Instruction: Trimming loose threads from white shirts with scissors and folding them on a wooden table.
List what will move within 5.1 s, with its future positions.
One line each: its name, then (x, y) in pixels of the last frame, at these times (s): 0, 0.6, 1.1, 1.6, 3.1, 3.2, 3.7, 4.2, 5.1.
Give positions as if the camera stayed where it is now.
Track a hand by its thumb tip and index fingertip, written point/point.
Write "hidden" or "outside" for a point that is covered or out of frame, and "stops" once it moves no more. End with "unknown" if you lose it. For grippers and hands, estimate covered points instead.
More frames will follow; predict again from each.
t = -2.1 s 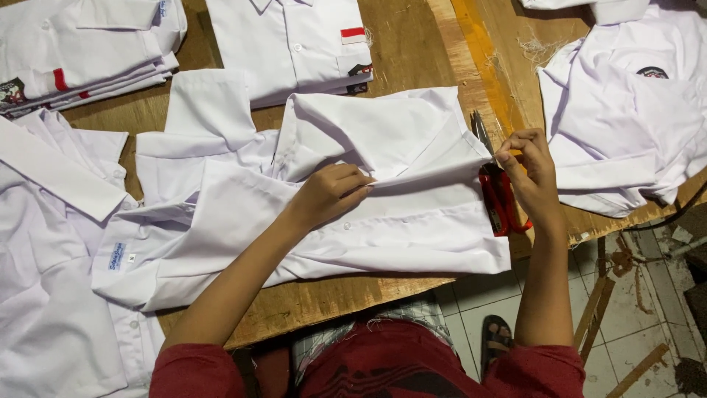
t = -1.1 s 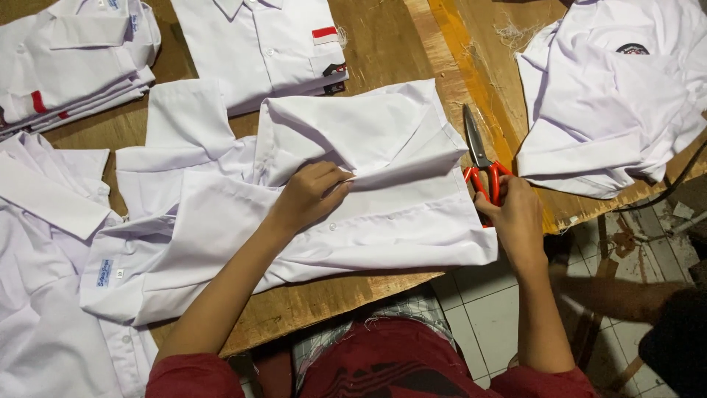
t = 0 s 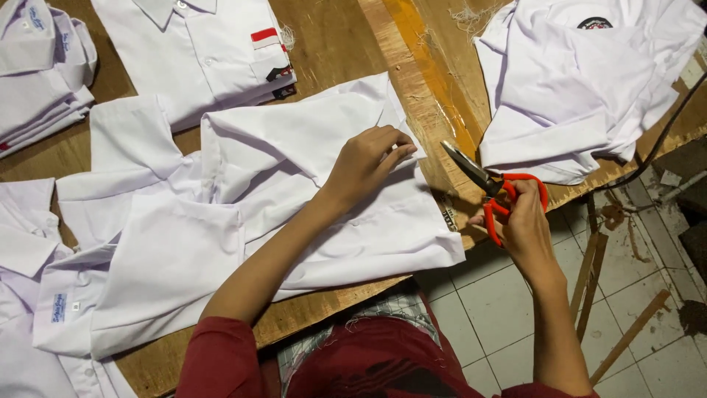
white short-sleeved shirt with chest badge: (260, 210) (254, 211) (253, 211) (253, 210) (254, 213) (255, 214) (245, 220) (246, 218) (231, 227)
red-handled scissors: (494, 188) (490, 199) (491, 198) (488, 197) (449, 150) (448, 151) (451, 156) stops
left hand: (412, 148)/(409, 149) (408, 152)/(404, 155) (410, 153)/(405, 156) (412, 155)/(405, 156) (378, 234)/(383, 219) (373, 243)/(384, 233) (404, 156)/(415, 152) (382, 132)/(381, 133) (300, 206)/(295, 213)
right hand: (473, 219)/(507, 188) (489, 221)/(510, 192) (485, 225)/(516, 191) (480, 223)/(506, 189) (439, 162)/(447, 154) (435, 161)/(435, 160) (410, 176)/(404, 178) (430, 184)/(432, 170) (402, 231)/(398, 206)

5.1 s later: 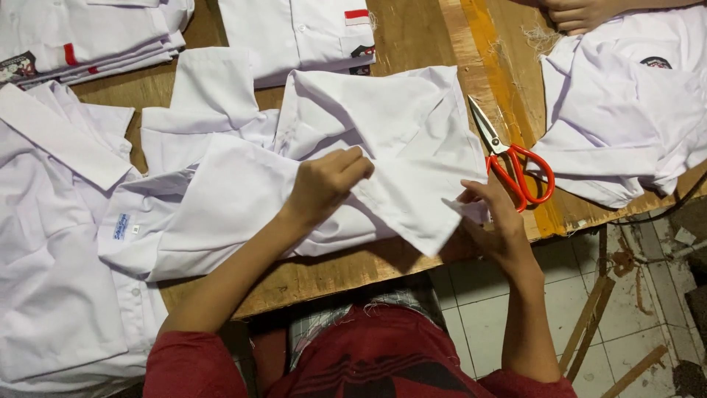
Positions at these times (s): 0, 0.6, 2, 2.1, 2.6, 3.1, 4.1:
white short-sleeved shirt with chest badge: (300, 177) (305, 179) (302, 175) (302, 177) (304, 178) (301, 183) (288, 212)
left hand: (369, 169)/(363, 174) (346, 201)/(331, 209) (325, 223)/(326, 228) (329, 223)/(325, 227) (325, 222)/(323, 229) (330, 257)/(342, 247) (45, 396)/(87, 397)
right hand: (456, 213)/(460, 186) (444, 210)/(445, 203) (482, 218)/(483, 216) (435, 234)/(434, 229) (374, 256)/(376, 255) (442, 248)/(414, 231) (484, 252)/(471, 258)

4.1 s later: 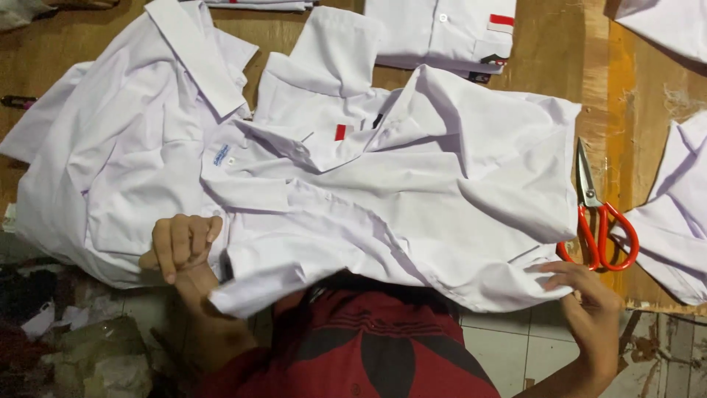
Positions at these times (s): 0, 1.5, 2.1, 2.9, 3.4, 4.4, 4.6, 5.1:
white short-sleeved shirt with chest badge: (387, 188) (384, 191) (392, 193) (392, 192) (387, 184) (404, 161) (407, 153) (401, 156)
left hand: (151, 269)/(174, 281) (252, 257)/(277, 224) (329, 268)/(334, 246) (327, 267)/(319, 250) (298, 211)/(292, 206) (295, 5)/(318, 15) outside/(323, 22) (357, 104)/(369, 90)
right hand: (557, 293)/(541, 293) (584, 269)/(549, 248) (432, 280)/(442, 258) (448, 206)/(448, 199) (446, 205)/(450, 198) (574, 60)/(567, 44) (492, 88)/(498, 64) (456, 86)/(452, 75)

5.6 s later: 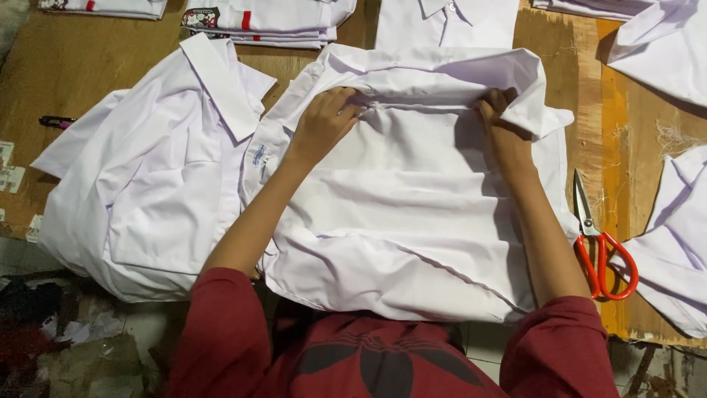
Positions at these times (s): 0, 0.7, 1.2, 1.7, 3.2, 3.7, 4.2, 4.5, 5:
white short-sleeved shirt with chest badge: (407, 186) (411, 191) (410, 199) (414, 201) (409, 213) (406, 222) (407, 222) (407, 225) (411, 228)
left hand: (355, 118)/(352, 108) (340, 132)/(340, 129) (320, 163)/(322, 168) (320, 128)/(315, 102) (267, 136)/(288, 125) (268, 233)/(290, 233) (236, 275)/(292, 265) (246, 275)/(287, 262) (309, 243)/(307, 245)
right hand: (476, 110)/(479, 107) (517, 169)/(519, 167) (532, 184)/(530, 178) (619, 190)/(608, 171) (617, 211)/(614, 188) (535, 301)/(521, 294) (483, 337)/(489, 330) (479, 329)/(470, 328) (614, 299)/(585, 276)

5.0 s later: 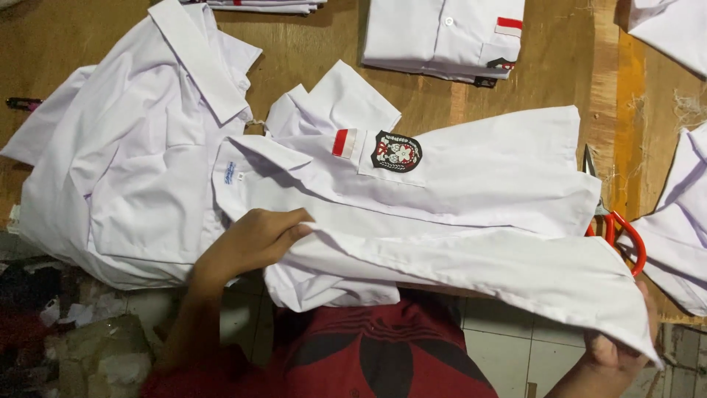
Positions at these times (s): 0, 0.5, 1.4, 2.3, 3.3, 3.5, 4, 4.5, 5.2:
white short-sleeved shirt with chest badge: (414, 210) (403, 204) (394, 203) (394, 195) (389, 194) (392, 191) (394, 191) (391, 192) (381, 194)
red-handled scissors: (605, 219) (605, 219) (605, 219) (605, 219) (605, 219) (605, 219) (612, 212) (691, 200) (450, 162)
left hand: (306, 230)/(305, 231) (279, 256)/(290, 237) (366, 187)/(372, 168) (371, 161)/(373, 146) (361, 158)/(358, 151) (366, 166)/(364, 156) (384, 173)/(389, 159) (383, 165)/(389, 163) (384, 179)/(383, 171)
right hand: (625, 279)/(595, 256) (611, 267)/(593, 239) (522, 239)/(522, 221) (413, 163)/(408, 169) (522, 170)/(526, 172) (613, 210)/(614, 203) (586, 235)/(619, 229) (657, 221)/(697, 219) (451, 189)/(466, 163)

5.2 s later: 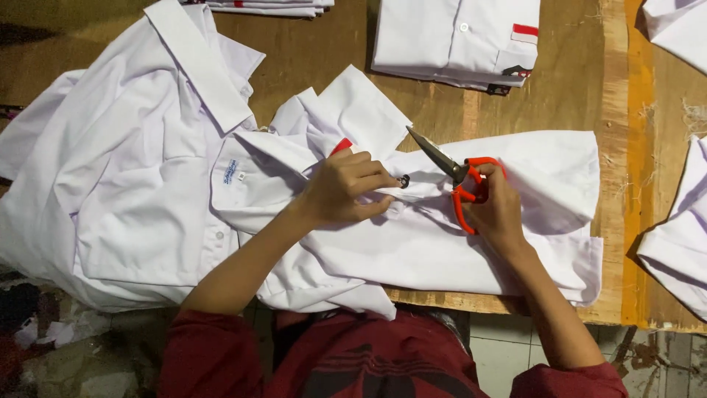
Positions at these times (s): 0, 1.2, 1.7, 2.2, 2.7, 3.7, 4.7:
red-handled scissors: (462, 175) (481, 167) (479, 179) (476, 181) (477, 191) (476, 196) (473, 196)
left hand: (396, 194)/(395, 186) (385, 174)/(384, 172) (385, 175)/(385, 171) (385, 170)/(383, 167) (384, 181)/(389, 175) (385, 185)/(374, 189) (384, 184)/(371, 189)
right hand: (460, 201)/(475, 175) (476, 184)/(500, 153) (483, 185)/(502, 168) (468, 195)/(500, 167) (473, 196)/(504, 179) (479, 208)/(504, 190) (477, 211)/(499, 190)

